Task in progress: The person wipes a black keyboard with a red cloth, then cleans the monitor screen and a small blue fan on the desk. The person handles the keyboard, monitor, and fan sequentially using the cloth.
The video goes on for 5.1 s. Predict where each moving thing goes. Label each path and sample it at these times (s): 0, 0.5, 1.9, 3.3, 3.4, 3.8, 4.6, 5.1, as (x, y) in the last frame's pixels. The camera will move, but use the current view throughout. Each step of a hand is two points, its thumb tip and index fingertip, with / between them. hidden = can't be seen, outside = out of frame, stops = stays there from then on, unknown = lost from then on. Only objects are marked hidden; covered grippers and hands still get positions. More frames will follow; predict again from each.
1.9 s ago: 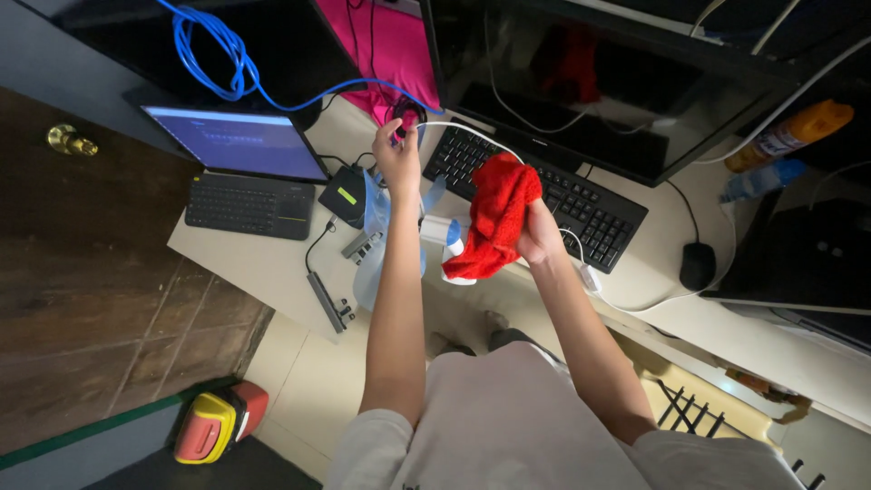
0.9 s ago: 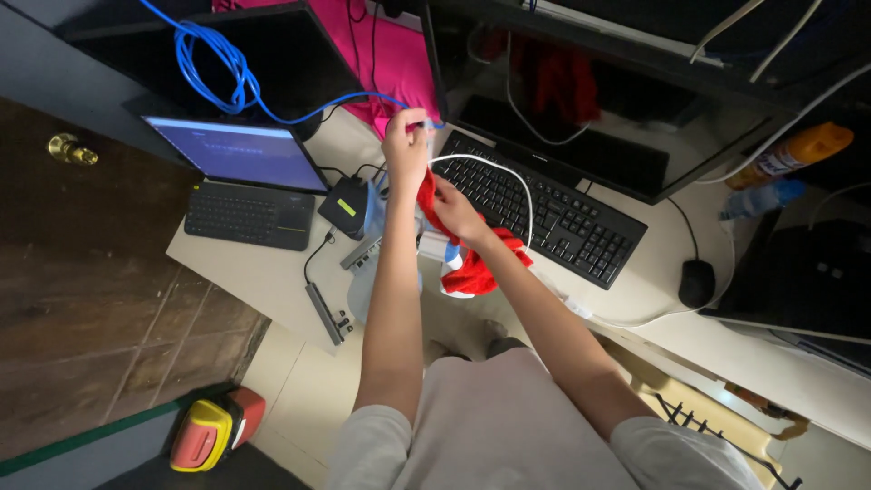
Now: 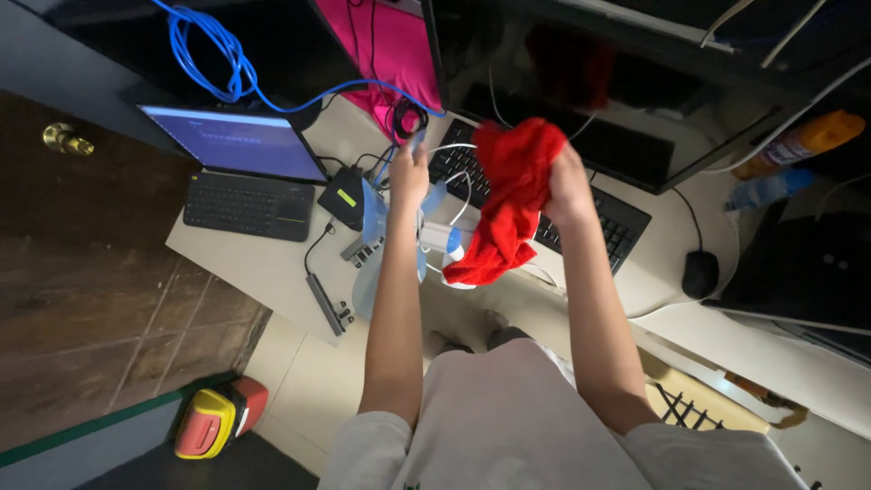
red cloth: (508, 197) (534, 189) (474, 191) (435, 158) (440, 155) (479, 203) (491, 204) (487, 191)
left hand: (423, 146)/(419, 134) (493, 163)/(487, 134) (400, 167)/(404, 149) (382, 190)/(380, 168) (379, 199)/(377, 178) (395, 203)/(383, 186) (452, 163)/(418, 141) (412, 151)/(410, 148)
right hand: (544, 142)/(531, 134) (587, 148)/(574, 127) (441, 168)/(411, 171) (449, 103)/(426, 111) (476, 107)/(451, 106) (414, 183)/(435, 181) (479, 186)/(479, 185) (507, 138)/(502, 142)

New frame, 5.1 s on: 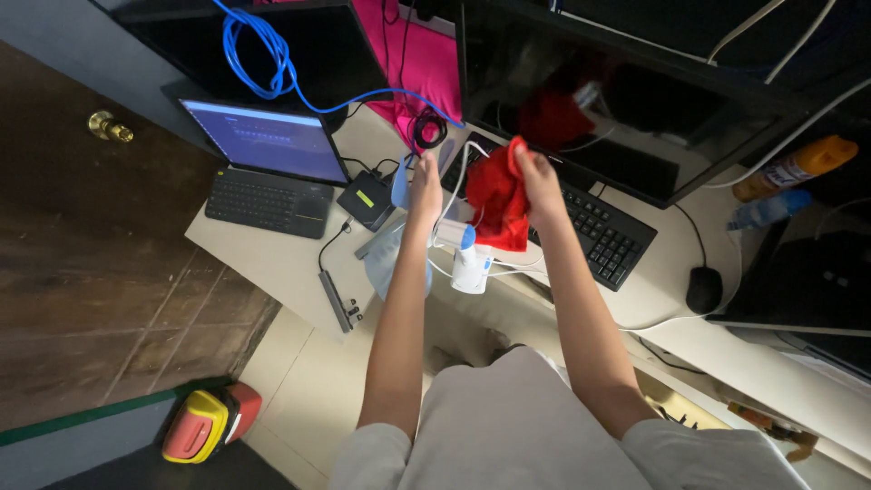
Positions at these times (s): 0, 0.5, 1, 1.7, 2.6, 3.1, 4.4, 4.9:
red cloth: (499, 197) (487, 204) (431, 141) (395, 124) (276, 261) (314, 304) (390, 286) (380, 291)
left hand: (430, 156)/(426, 155) (400, 183)/(415, 180) (401, 195)/(415, 183) (349, 119)/(337, 93) (279, 304)/(283, 256) (316, 276)/(349, 269) (374, 280)/(411, 272) (370, 246)/(413, 250)
right hand: (522, 147)/(516, 153) (434, 177)/(432, 166) (439, 100)/(423, 92) (454, 121)/(439, 68) (257, 254)/(238, 229) (276, 332)/(272, 313) (384, 289)/(389, 255) (366, 288)/(380, 256)

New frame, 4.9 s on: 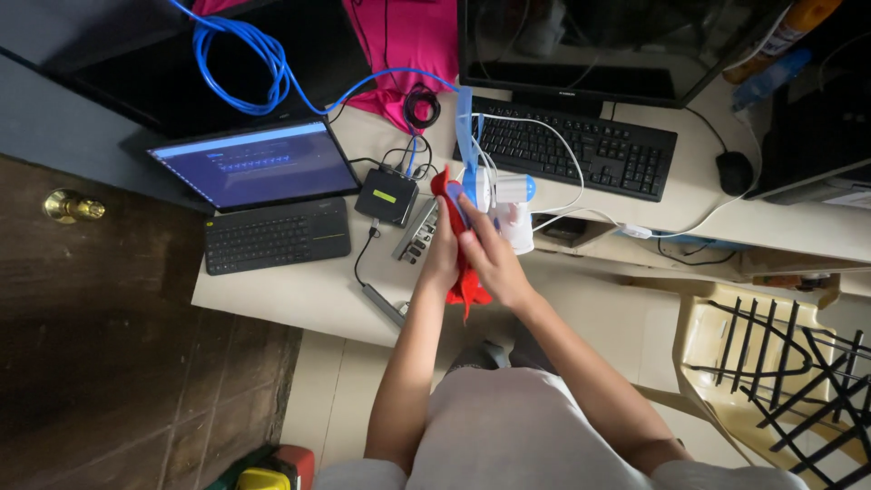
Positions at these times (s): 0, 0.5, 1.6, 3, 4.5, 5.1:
red cloth: (459, 245) (457, 249) (442, 231) (462, 280) (454, 253) (451, 266)
left hand: (437, 201)/(474, 195) (438, 223)/(463, 211) (426, 223)/(450, 206) (436, 252)/(456, 234) (441, 235)/(460, 223) (444, 264)/(459, 244)
right hand: (468, 231)/(462, 198) (464, 225)/(463, 191) (463, 240)/(461, 206) (474, 280)/(465, 231) (459, 263)/(464, 221) (464, 253)/(466, 219)

